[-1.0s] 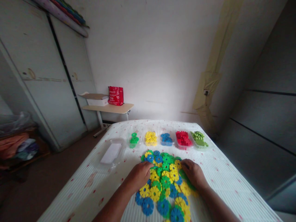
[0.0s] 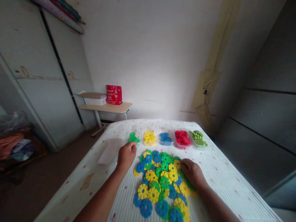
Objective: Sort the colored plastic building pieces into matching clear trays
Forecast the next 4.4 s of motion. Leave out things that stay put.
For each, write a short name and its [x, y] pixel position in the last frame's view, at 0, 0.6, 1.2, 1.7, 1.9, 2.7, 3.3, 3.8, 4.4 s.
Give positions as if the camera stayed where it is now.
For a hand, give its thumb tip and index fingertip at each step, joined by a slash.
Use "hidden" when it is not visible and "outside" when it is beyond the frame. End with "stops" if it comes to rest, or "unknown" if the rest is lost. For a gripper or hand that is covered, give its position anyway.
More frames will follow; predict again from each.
blue plastic flower disc: [155, 153] [155, 153] [154, 152] [154, 152] [154, 151] [163, 138] hidden hidden hidden
left hand: [136, 145]/[138, 144] [134, 166]/[138, 167] [134, 167]/[138, 166] [134, 167]/[138, 166] [134, 167]/[138, 166] [134, 167]/[138, 167] [142, 158]/[146, 154] [148, 152]/[148, 153] unknown
right hand: [182, 165]/[180, 166] [157, 159]/[160, 158] [158, 151]/[156, 148] [156, 154]/[155, 151] [156, 154]/[154, 150] [164, 130]/[165, 128] [190, 161]/[186, 160] stops

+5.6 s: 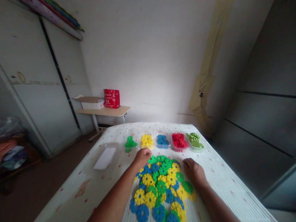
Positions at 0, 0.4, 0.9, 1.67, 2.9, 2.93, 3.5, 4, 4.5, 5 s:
green plastic flower disc: [152, 159] [154, 158] [153, 158] [130, 140] hidden hidden hidden hidden hidden hidden
yellow plastic flower disc: hidden [177, 167] [177, 167] [177, 167] [177, 167] [177, 168] [173, 171] [171, 171] [170, 173] [166, 161]
left hand: [151, 156]/[152, 157] [150, 159]/[154, 157] [150, 161]/[154, 153] [130, 140]/[131, 137] unknown
right hand: [186, 164]/[182, 164] [186, 164]/[182, 164] [186, 164]/[183, 164] [186, 164]/[183, 165] [179, 167]/[177, 167] [178, 168]/[176, 167] [175, 174]/[173, 171] [171, 176]/[169, 166] [172, 180]/[169, 169] [165, 166]/[166, 163]

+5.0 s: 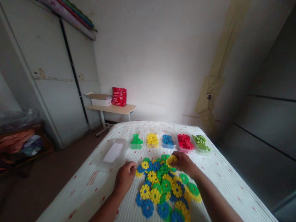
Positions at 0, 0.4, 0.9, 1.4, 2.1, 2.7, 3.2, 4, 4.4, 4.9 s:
yellow plastic flower disc: [172, 160] [152, 140] hidden hidden hidden hidden hidden hidden hidden hidden
green plastic flower disc: hidden hidden hidden [165, 169] [165, 169] [165, 169] [165, 169] [167, 169] [167, 164] [140, 137]
left hand: [133, 167]/[137, 167] [132, 167]/[137, 166] [134, 172]/[138, 170] [136, 174]/[140, 168] [135, 172]/[139, 167] [134, 169]/[138, 168] [154, 173]/[158, 168] [162, 171]/[170, 170] [164, 163]/[169, 164] [138, 136]/[140, 134]
right hand: [170, 165]/[172, 162] [159, 135]/[160, 132] [189, 162]/[188, 162] [191, 167]/[189, 167] [181, 183]/[178, 183] [176, 182]/[173, 183] [184, 172]/[182, 173] stops

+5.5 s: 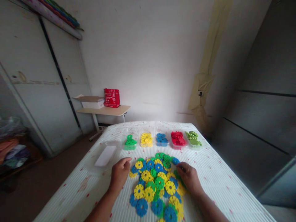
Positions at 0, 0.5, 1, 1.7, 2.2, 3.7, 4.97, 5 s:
yellow plastic flower disc: [170, 187] [170, 187] [171, 185] [162, 177] [163, 159] [146, 140] hidden hidden
blue plastic flower disc: [159, 168] [159, 168] [159, 168] [159, 168] [159, 168] [160, 167] [157, 148] [159, 145]
right hand: [178, 168]/[176, 169] [178, 178]/[175, 177] [171, 185]/[171, 184] [168, 182]/[161, 176] [162, 161]/[163, 160] [162, 171]/[157, 167] [156, 153]/[155, 151] [158, 149]/[156, 147]

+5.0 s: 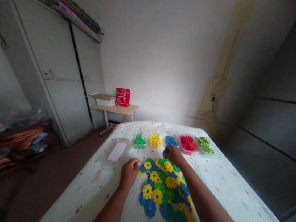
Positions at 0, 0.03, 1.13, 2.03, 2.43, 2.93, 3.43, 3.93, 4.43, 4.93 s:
blue plastic flower disc: [166, 150] [168, 147] [170, 142] hidden hidden hidden hidden hidden hidden hidden
green plastic flower disc: hidden hidden hidden [148, 160] [159, 157] [163, 162] [146, 143] [140, 141] stops
left hand: [136, 163]/[140, 162] [136, 163]/[140, 162] [138, 164]/[142, 163] [147, 163]/[148, 160] [156, 157]/[159, 156] [160, 163]/[164, 161] [146, 142]/[146, 140] [140, 156]/[142, 155] [136, 165]/[138, 165] [135, 165]/[138, 164]
right hand: [166, 155]/[164, 153] [168, 152]/[166, 149] [200, 170]/[198, 169] [200, 170]/[197, 169] [201, 170]/[197, 169] [201, 170]/[197, 169] [201, 170]/[197, 170] [200, 169]/[197, 169] [172, 173]/[167, 162] [171, 174]/[166, 161]

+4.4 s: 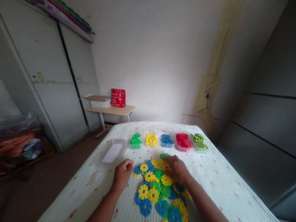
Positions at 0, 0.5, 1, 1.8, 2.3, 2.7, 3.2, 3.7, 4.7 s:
yellow plastic flower disc: [166, 166] [164, 165] [163, 160] [150, 139] hidden hidden hidden hidden hidden
blue plastic flower disc: [180, 163] [180, 163] [180, 163] [180, 163] [180, 163] [180, 163] [180, 163] [184, 160] [173, 164]
right hand: [168, 171]/[163, 160] [167, 171]/[162, 159] [164, 165]/[161, 161] [172, 155]/[169, 155] [180, 157]/[178, 156] [173, 159]/[174, 155] [184, 161]/[182, 161] [184, 163]/[183, 159] [175, 166]/[172, 163]

